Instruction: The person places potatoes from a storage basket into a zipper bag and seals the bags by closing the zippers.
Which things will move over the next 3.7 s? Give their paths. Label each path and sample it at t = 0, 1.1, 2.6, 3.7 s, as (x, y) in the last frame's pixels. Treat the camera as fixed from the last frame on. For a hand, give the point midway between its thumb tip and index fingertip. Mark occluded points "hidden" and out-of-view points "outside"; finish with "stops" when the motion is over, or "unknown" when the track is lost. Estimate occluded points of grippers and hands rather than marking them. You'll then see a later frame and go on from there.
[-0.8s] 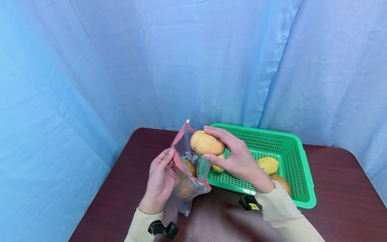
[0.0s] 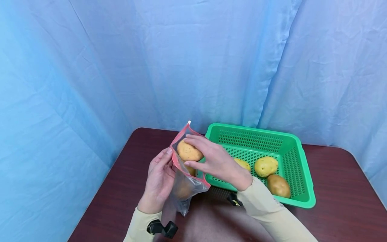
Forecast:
light tan potato: (190, 151) (187, 168) (189, 175) (190, 175)
left hand: (176, 148) (173, 150) (179, 159) (179, 159)
right hand: (188, 153) (208, 145) (221, 157) (237, 162)

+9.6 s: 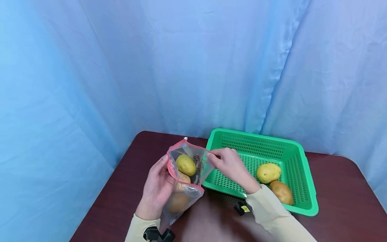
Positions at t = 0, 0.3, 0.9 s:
clear zipper bag with pink seal: (185, 180) (185, 172) (192, 176)
yellow potato: (186, 165) (180, 158) (183, 160)
right hand: (211, 160) (195, 148) (211, 152)

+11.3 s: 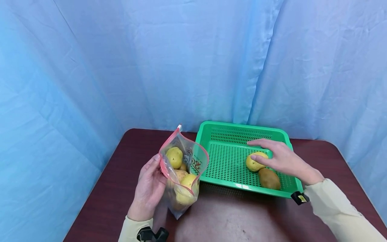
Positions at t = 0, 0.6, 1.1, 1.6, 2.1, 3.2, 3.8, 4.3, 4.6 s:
yellow potato: (257, 161) (257, 161) (257, 161) (257, 161) (257, 161) (257, 153) (255, 145) (253, 142) (250, 143)
right hand: (252, 150) (254, 149) (255, 150) (251, 154) (250, 158) (253, 152) (252, 143) (250, 139) (248, 140)

